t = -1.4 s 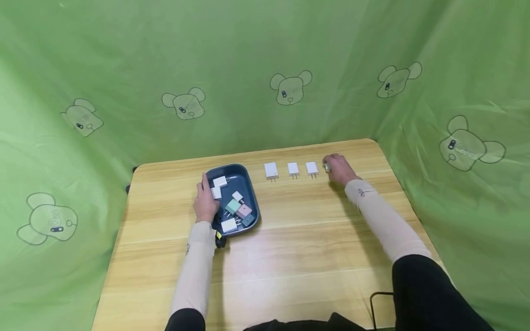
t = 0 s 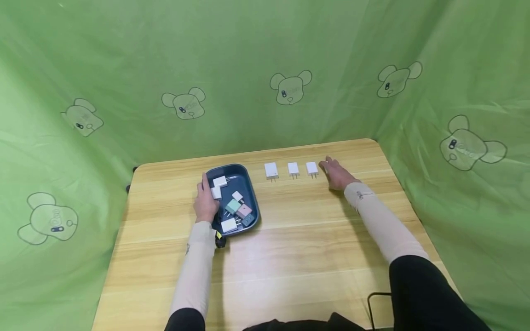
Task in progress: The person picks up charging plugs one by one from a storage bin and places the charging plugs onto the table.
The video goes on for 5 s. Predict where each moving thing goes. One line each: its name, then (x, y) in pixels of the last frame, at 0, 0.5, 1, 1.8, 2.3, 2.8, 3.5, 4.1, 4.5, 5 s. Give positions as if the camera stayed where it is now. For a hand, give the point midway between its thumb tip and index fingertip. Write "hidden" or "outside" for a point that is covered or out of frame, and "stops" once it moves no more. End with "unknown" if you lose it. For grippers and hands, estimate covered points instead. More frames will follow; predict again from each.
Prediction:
white charging plug: (229, 225) (229, 225) (229, 225) (229, 225) (229, 225) (227, 226) (226, 226) (223, 223) (226, 208) (246, 183)
right hand: (337, 174) (325, 148) (274, 161) (240, 209) (239, 221) (239, 224) (238, 223) (235, 224) (237, 208) (256, 182)

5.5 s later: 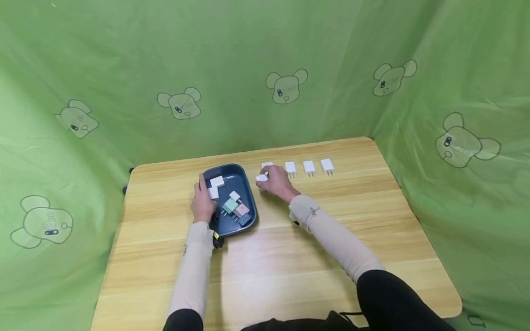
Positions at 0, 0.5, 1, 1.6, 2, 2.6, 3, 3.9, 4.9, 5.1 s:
white charging plug: (262, 178) (271, 183) (273, 187) stops
right hand: (272, 178) (283, 185) (285, 191) (280, 167) (259, 165) (238, 187) (239, 202) (244, 207) stops

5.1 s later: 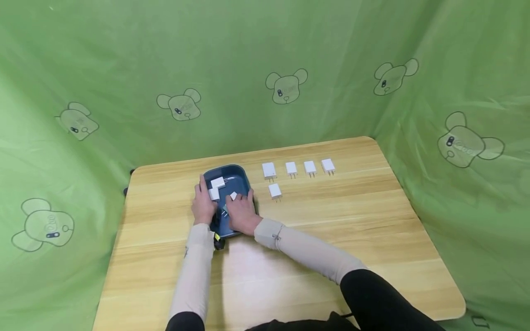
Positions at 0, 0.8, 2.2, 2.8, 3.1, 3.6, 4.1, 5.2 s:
pink charging plug: hidden hidden (258, 180) (281, 173) (288, 174) (291, 183) (293, 190) (294, 191)
right hand: (245, 209) (238, 204) (267, 181) (291, 174) (299, 174) (303, 183) (305, 190) (305, 189)

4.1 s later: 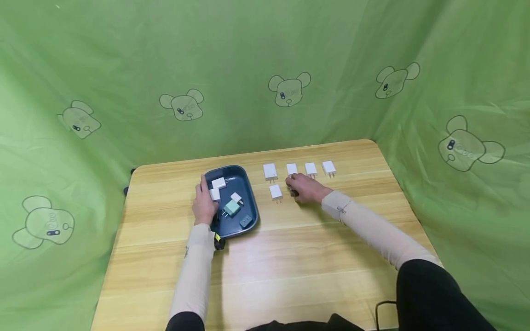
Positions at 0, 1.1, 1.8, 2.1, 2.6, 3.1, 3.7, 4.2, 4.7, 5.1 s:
right hand: (306, 192) (306, 191) (279, 170) (262, 178) (249, 195) (253, 212) (258, 219) (259, 220) (258, 219) (253, 214)

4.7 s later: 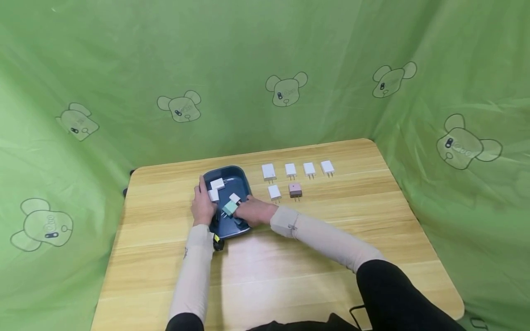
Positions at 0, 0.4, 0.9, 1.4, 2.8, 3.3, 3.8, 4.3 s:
blue charging plug: (238, 220) (237, 215) (236, 207) (244, 190) (306, 180) (313, 186) (313, 189) (313, 190)
right hand: (257, 220) (252, 215) (251, 206) (262, 191) (321, 180) (327, 185) (327, 188) (327, 190)

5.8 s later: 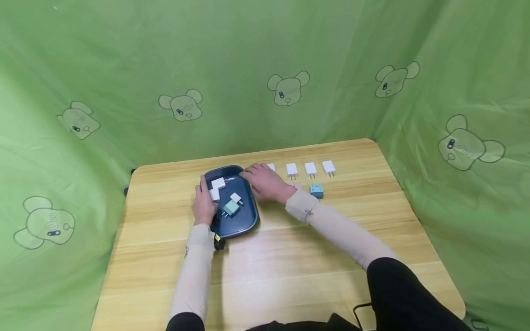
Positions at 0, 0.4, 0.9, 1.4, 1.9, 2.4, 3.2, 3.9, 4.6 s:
small white charging plug: (236, 198) (236, 198) hidden hidden hidden hidden hidden (259, 177) (309, 167)
right hand: (260, 178) (247, 192) (247, 198) (251, 200) (254, 204) (254, 204) (251, 195) (273, 177) (322, 169)

